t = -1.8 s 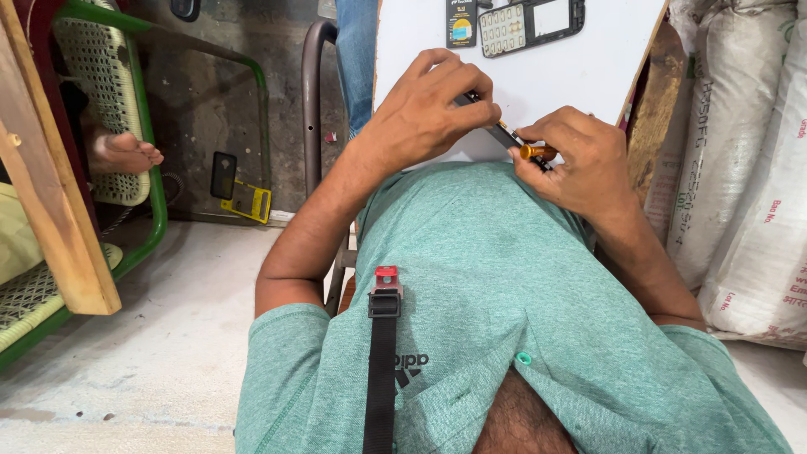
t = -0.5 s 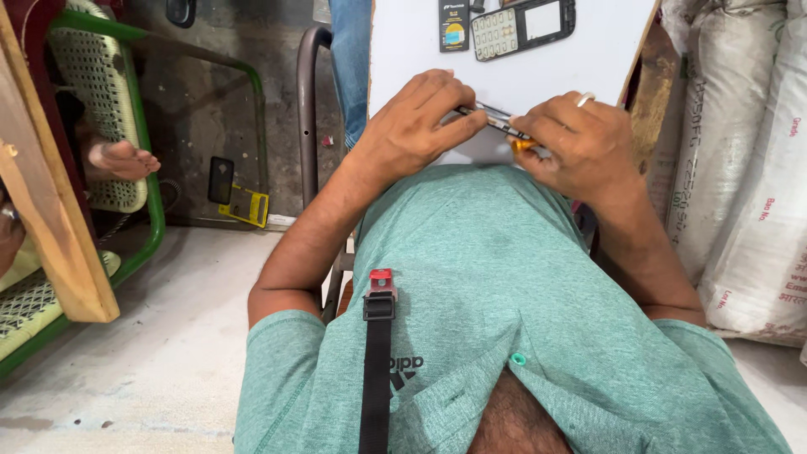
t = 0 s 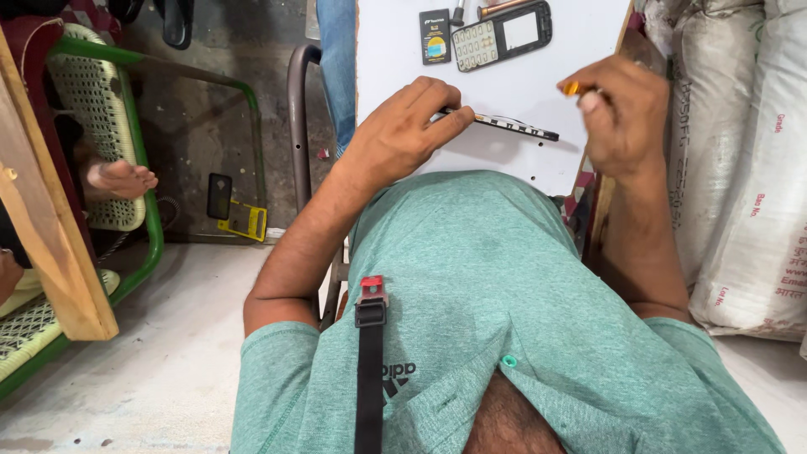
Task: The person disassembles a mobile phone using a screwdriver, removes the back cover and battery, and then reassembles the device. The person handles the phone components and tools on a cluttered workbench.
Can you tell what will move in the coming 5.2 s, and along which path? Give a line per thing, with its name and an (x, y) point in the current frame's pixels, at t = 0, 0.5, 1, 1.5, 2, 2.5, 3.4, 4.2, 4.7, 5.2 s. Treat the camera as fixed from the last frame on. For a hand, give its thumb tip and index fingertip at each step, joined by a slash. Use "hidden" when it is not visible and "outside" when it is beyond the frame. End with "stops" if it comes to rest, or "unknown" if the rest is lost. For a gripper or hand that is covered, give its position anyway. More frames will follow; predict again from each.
orange precision screwdriver: (574, 88) (575, 57) outside outside outside outside hidden hidden hidden hidden
right hand: (579, 92)/(569, 87) (567, 56)/(568, 44) outside outside outside (598, 56)/(603, 52) (595, 67)/(595, 64) (492, 116)/(487, 109) stops

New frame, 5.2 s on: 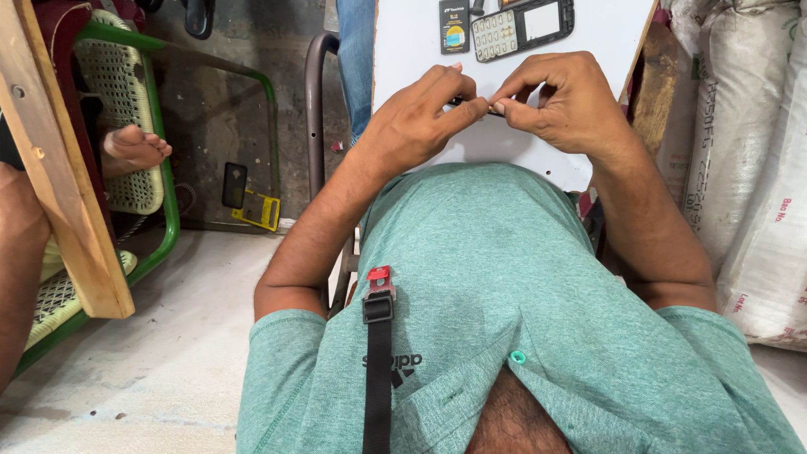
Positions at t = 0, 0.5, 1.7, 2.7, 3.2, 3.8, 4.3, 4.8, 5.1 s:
left hand: (469, 111)/(483, 102) (470, 110)/(481, 106) (474, 115)/(482, 106) (472, 118)/(484, 105) (471, 115)/(483, 105) (471, 114)/(480, 107) (467, 112)/(486, 101) (458, 120)/(475, 111) (451, 123)/(468, 116)

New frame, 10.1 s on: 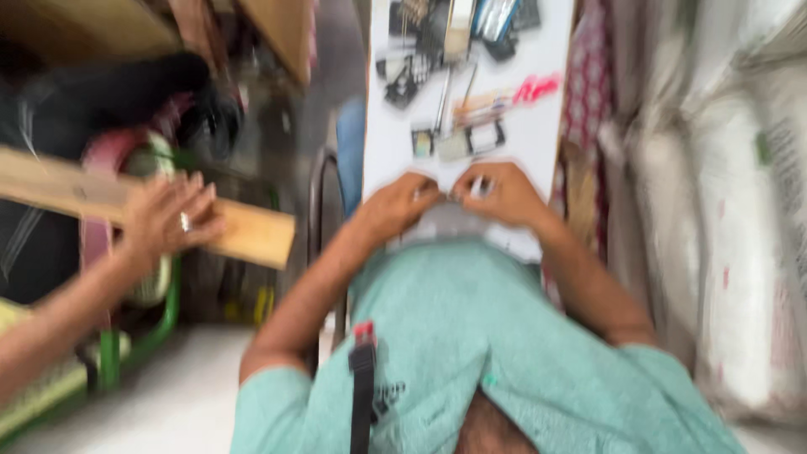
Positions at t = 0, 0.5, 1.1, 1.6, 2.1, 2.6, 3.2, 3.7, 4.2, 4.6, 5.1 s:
black Redmi smartphone: (451, 197) (471, 198) (466, 199) (453, 223) (459, 224) (467, 215) (461, 211) (460, 209) (461, 209) (456, 194) (454, 193)
left hand: (428, 202)/(444, 191) (439, 193)/(447, 187) (442, 191)/(448, 182) (451, 210)/(452, 196) (437, 223)/(431, 210) (449, 210)/(441, 197) (446, 211)/(438, 191) (445, 211)/(433, 182) (450, 203)/(435, 183) (459, 172)/(450, 158) (452, 167)/(448, 156)
right hand: (461, 194)/(459, 188) (511, 171)/(511, 172) (620, 413)/(607, 409) outside/(664, 430) (484, 226)/(476, 231) (462, 197)/(461, 197) (456, 195)/(458, 196) (453, 195)/(456, 195) (459, 187)/(462, 186) (470, 167)/(473, 168) (467, 167)/(470, 168)

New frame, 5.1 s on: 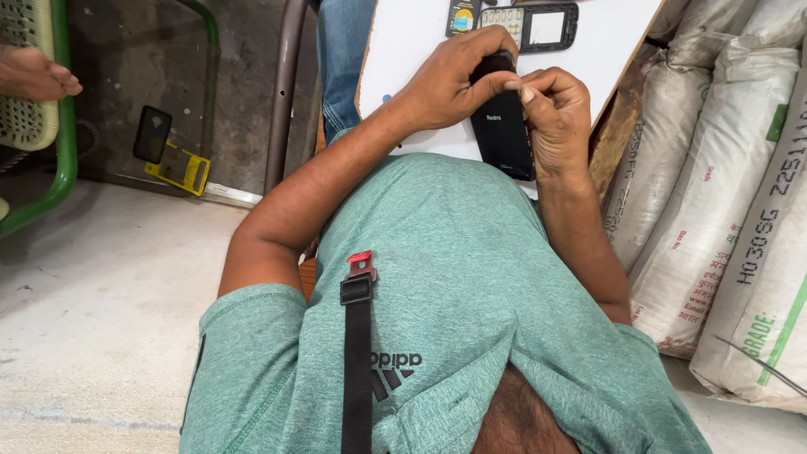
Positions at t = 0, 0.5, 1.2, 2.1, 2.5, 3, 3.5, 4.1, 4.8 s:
left hand: (518, 85)/(506, 68) (520, 85)/(507, 69) (520, 83)/(505, 71) (520, 82)/(506, 69) (520, 82)/(506, 70) (521, 81)/(506, 69) (521, 83)/(507, 71) (525, 80)/(514, 59) (510, 80)/(526, 46)
right hand: (525, 89)/(527, 92) (525, 89)/(527, 91) (524, 88)/(525, 92) (525, 86)/(525, 91) (524, 86)/(525, 91) (524, 87)/(526, 91) (525, 88)/(526, 92) (527, 85)/(527, 87) (525, 99)/(528, 66)

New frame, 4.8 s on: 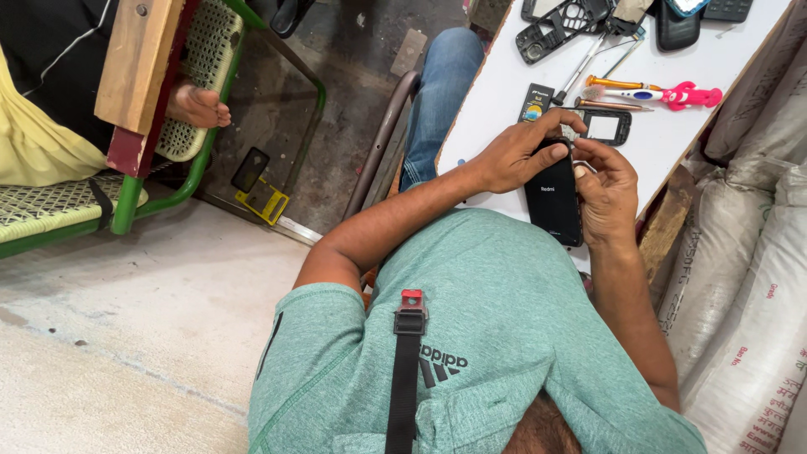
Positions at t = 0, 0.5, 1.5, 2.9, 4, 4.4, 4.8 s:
left hand: (562, 150)/(578, 127) (567, 158)/(580, 134) (558, 141)/(567, 159) (556, 142)/(566, 156) (557, 142)/(568, 149) stops
right hand: (575, 169)/(580, 144) (571, 173)/(574, 145) (558, 175)/(561, 149) stops

